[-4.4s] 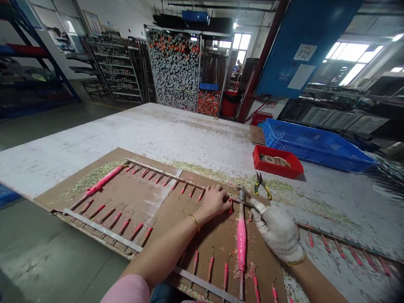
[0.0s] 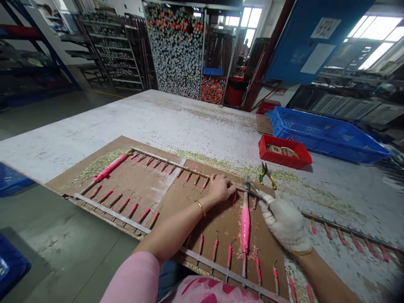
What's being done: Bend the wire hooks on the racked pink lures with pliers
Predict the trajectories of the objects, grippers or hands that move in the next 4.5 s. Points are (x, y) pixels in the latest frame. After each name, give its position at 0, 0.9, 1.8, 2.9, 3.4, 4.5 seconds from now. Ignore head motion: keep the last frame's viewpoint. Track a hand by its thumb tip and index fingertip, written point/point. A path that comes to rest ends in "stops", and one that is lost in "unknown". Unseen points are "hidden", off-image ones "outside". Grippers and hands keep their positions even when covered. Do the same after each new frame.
bent-tip metal pliers: (258, 193) (259, 191) (253, 195) (247, 193) (259, 187) (258, 196)

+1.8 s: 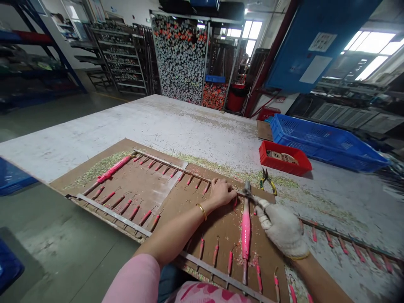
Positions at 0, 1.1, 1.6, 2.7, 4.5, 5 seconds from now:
bent-tip metal pliers: (254, 199) (248, 197) (260, 191) (259, 200) hidden hidden
left hand: (233, 190)/(231, 194) (233, 189)/(231, 194) (233, 189)/(231, 194) (234, 190)/(231, 194) (207, 191)/(204, 196) (224, 191)/(230, 189)

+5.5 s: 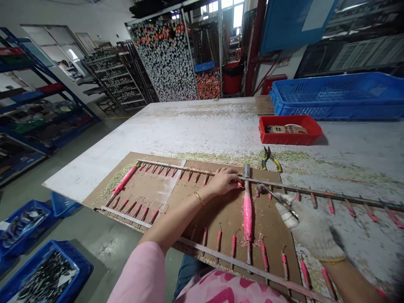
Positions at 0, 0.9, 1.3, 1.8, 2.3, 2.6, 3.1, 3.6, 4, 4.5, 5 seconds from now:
bent-tip metal pliers: hidden (268, 181) (270, 178) (261, 184) (271, 176) (268, 180) (277, 173) (268, 179) (266, 177) (271, 175) (260, 183)
left hand: (238, 186)/(240, 184) (243, 180)/(241, 185) stops

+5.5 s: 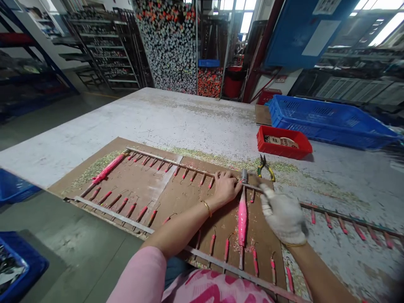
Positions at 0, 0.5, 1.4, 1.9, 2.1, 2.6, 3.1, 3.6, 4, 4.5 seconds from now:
bent-tip metal pliers: (260, 185) (271, 181) (269, 181) (257, 190) (252, 187) (261, 184) (252, 193) (250, 189) (250, 192) (253, 191)
right hand: (264, 197)/(264, 186) (266, 197)/(267, 186) (266, 197)/(265, 185) (264, 199)/(260, 187) (262, 199)/(258, 188) (263, 200)/(262, 189) (262, 203)/(257, 191) stops

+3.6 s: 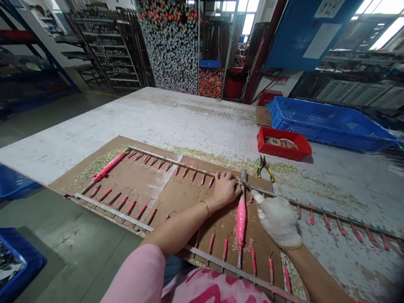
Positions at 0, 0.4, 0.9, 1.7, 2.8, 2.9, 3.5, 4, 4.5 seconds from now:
bent-tip metal pliers: (250, 189) (250, 192) (253, 190) (255, 189) (250, 190) (255, 192) (260, 190) (263, 185) (266, 183)
right hand: (262, 204)/(256, 191) (261, 203)/(256, 192) (262, 203)/(257, 191) (265, 204)/(258, 190) (266, 206)/(257, 193) (267, 206)/(258, 192) (268, 201)/(264, 189) stops

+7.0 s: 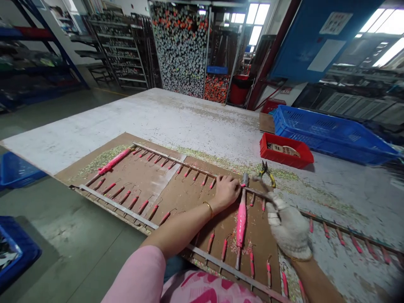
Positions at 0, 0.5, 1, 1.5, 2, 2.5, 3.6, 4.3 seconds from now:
bent-tip metal pliers: (267, 189) (252, 191) (274, 185) (257, 194) (260, 185) (265, 188) (254, 187) (257, 194)

